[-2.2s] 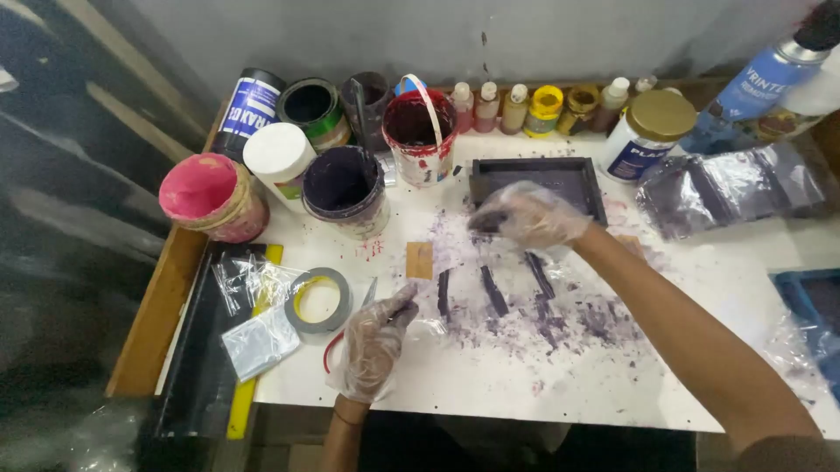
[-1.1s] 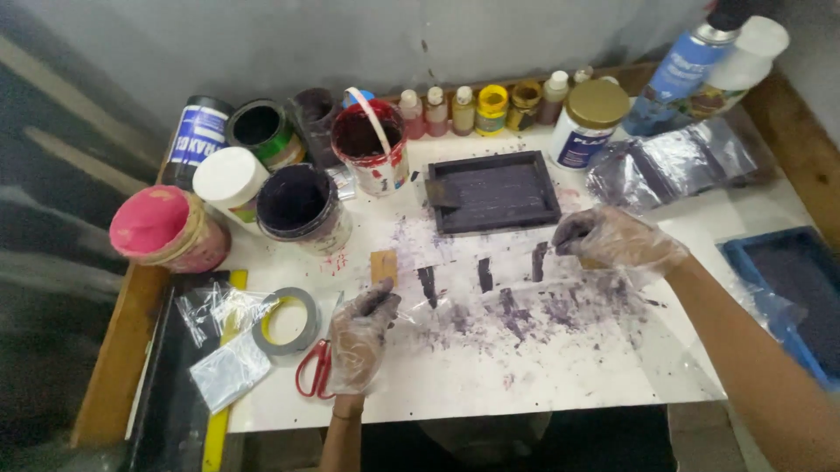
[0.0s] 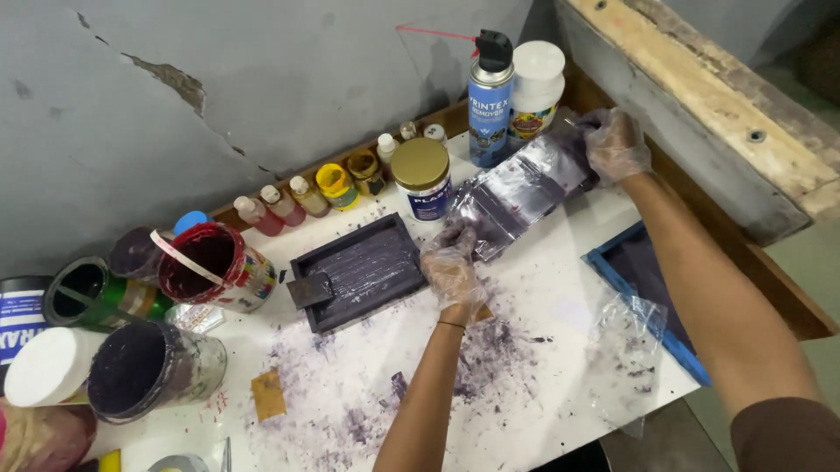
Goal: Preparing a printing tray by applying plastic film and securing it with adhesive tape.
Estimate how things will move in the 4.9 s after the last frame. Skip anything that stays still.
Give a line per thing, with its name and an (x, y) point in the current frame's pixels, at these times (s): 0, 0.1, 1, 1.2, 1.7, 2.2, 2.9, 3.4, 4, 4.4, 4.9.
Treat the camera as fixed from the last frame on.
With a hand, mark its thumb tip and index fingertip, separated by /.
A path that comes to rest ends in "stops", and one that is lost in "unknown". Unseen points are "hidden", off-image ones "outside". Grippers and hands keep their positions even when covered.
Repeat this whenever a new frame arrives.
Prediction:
left hand: (477, 226)/(466, 221) (475, 224)/(463, 225) (431, 287)/(428, 264) (381, 347)/(382, 339) outside outside outside outside outside outside outside
right hand: (580, 124)/(577, 118) (578, 124)/(576, 122) (611, 215)/(606, 207) (549, 301)/(546, 290) (473, 386)/(444, 362) (453, 404)/(434, 379) outside outside outside outside outside

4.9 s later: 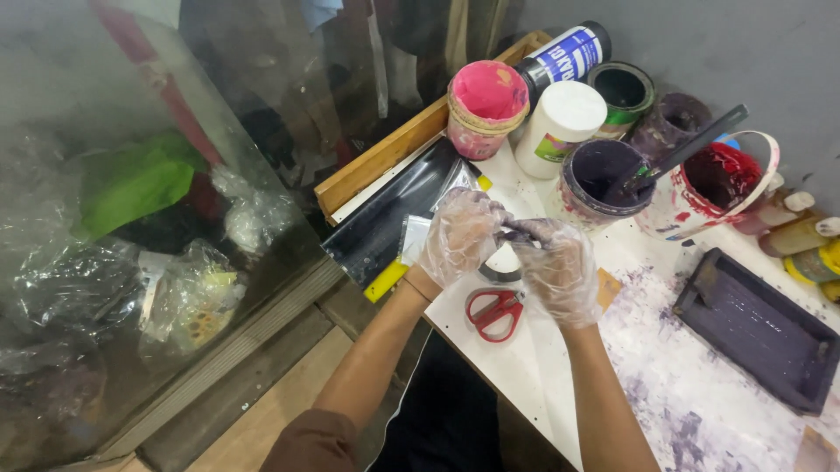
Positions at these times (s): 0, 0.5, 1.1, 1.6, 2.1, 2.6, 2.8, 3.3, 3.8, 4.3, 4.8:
clear plastic film sheet: (488, 216) (575, 272) (714, 385) (708, 390) (714, 388) (756, 398) (763, 387) (749, 382) (817, 442) outside outside
dark ink-stained printing tray frame: (759, 330) (759, 330) (759, 330) (759, 330) (759, 330) (759, 330) (756, 321) (732, 312) (662, 321) (623, 331) (630, 333)
left hand: (508, 231)/(501, 225) (523, 245)/(518, 239) (622, 318)/(627, 316) (635, 315)/(635, 305) (640, 305)/(639, 297) (674, 331)/(686, 310) (628, 331)/(663, 300) (619, 315)/(641, 286) (606, 309)/(635, 283) (618, 299)/(640, 280) (632, 306)/(641, 285)
right hand: (512, 234)/(511, 230) (642, 287)/(641, 285) (799, 463)/(793, 455) (758, 456)/(784, 462) (778, 447)/(787, 451) (824, 424)/(832, 427) (833, 345)/(831, 346) (784, 298)/(782, 308) (722, 348)/(730, 349) (659, 364)/(664, 359) (677, 372)/(689, 366)

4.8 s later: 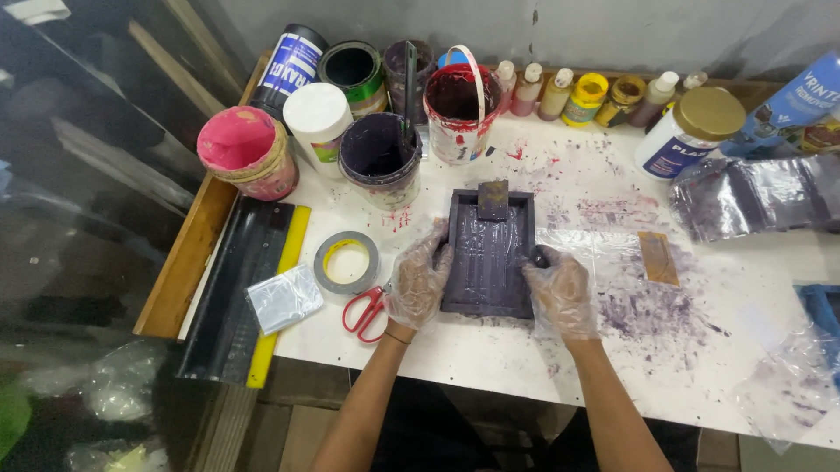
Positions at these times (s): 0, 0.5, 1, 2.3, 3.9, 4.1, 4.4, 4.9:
dark ink-stained printing tray frame: (488, 254) (494, 254) (496, 253) (497, 256) (489, 255) (487, 256) (481, 256) (435, 272)
small square squeegee card: (492, 201) (490, 197) (497, 196) (481, 205) (487, 199) (487, 199) (487, 199) (437, 211)
left hand: (452, 243)/(450, 222) (469, 262)/(459, 223) (459, 269)/(457, 226) (459, 270)/(456, 225) (465, 243)/(438, 246) (438, 282)/(463, 291) (450, 244)/(435, 229) (409, 268)/(393, 250)
right hand: (523, 267)/(533, 253) (498, 215)/(494, 182) (495, 194)/(490, 196) (496, 206)/(493, 198) (628, 275)/(629, 240) stops

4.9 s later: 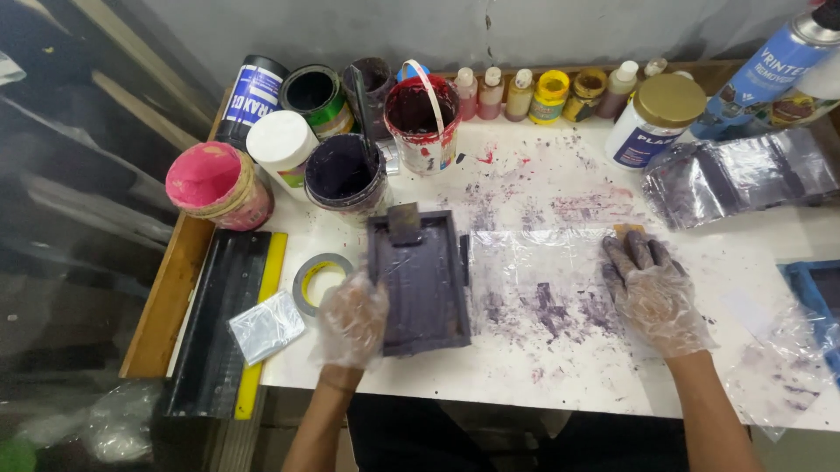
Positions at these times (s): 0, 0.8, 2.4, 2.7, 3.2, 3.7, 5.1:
dark ink-stained printing tray frame: (417, 282) (517, 264) stops
small square squeegee card: (404, 224) (506, 209) (506, 201) (503, 202) (506, 196) (516, 232) (511, 205)
left hand: (383, 283)/(367, 267) (490, 260)/(479, 263) (496, 321)/(487, 295) (492, 315)/(485, 289) (490, 319)/(482, 285) (492, 320)/(476, 289) (494, 330)/(491, 297)
right hand: (606, 274)/(605, 238) (608, 270)/(606, 242) (619, 257)/(625, 229) (516, 208)/(512, 172) (507, 198)/(498, 191) (535, 233)/(523, 228) (538, 203)/(543, 186)

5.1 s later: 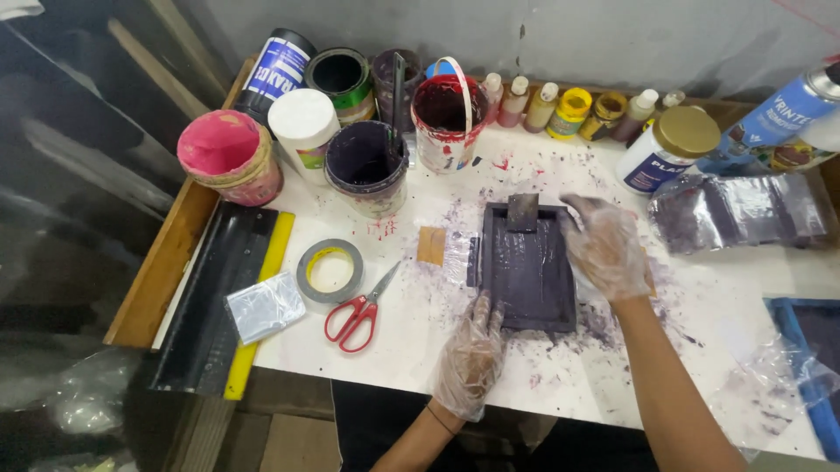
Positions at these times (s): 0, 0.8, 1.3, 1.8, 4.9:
dark ink-stained printing tray frame: (528, 267) (534, 268) (534, 264) (534, 266) (593, 271)
small square squeegee card: (522, 212) (522, 212) (528, 208) (532, 209) (580, 216)
left hand: (496, 335)/(496, 302) (505, 310)/(477, 294) (502, 312)/(478, 293) (473, 332)/(501, 301) (570, 312)/(540, 296)
right hand: (555, 215)/(559, 199) (648, 294)/(641, 256) (603, 312)/(600, 274) (602, 313)/(596, 279) (612, 212)/(591, 196)

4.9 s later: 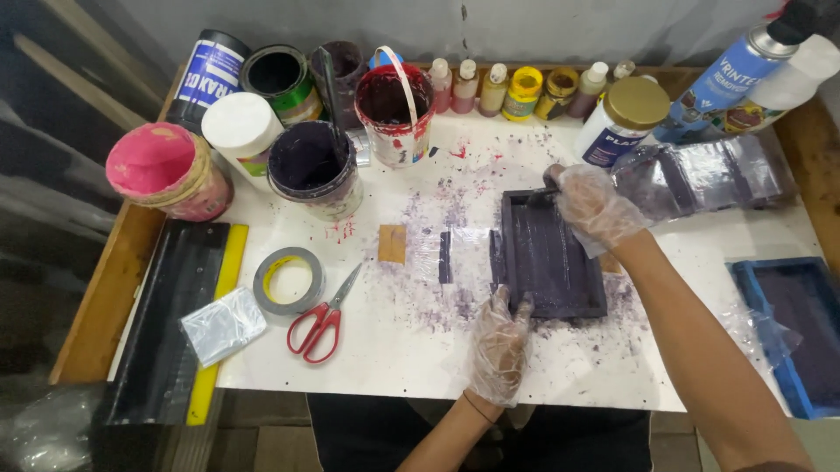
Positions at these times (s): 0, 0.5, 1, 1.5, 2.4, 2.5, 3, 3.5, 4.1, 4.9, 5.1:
clear plastic film sheet: (472, 257) (472, 257) (472, 257) (472, 257) (472, 257) (472, 257) (472, 257) (472, 257) (472, 257) (497, 257) (502, 256)
dark ink-stained printing tray frame: (553, 254) (550, 257) (549, 259) (550, 259) (552, 256) (548, 253) (560, 254) (583, 225) (498, 168) stops
small square squeegee card: (543, 198) (548, 239) (552, 306) (541, 194) (544, 193) (544, 193) (557, 191) (557, 180) (464, 175) stops
left hand: (531, 298)/(503, 284) (529, 304)/(504, 287) (532, 306)/(508, 293) (529, 338)/(523, 290) (430, 227)/(430, 234) (427, 229)/(428, 235) (423, 229)/(421, 236) (423, 223)/(416, 229) (420, 229)/(423, 218) (437, 236)/(429, 233) (431, 237)/(430, 234)
right hand: (572, 191)/(551, 176) (554, 239)/(561, 245) (564, 305)/(572, 306) (551, 199)/(544, 172) (578, 271)/(592, 266) (582, 268)/(593, 262) (599, 269)/(607, 262) (628, 216)/(630, 208) (523, 142)/(537, 138) (589, 216)/(583, 202) (604, 226)/(599, 212)

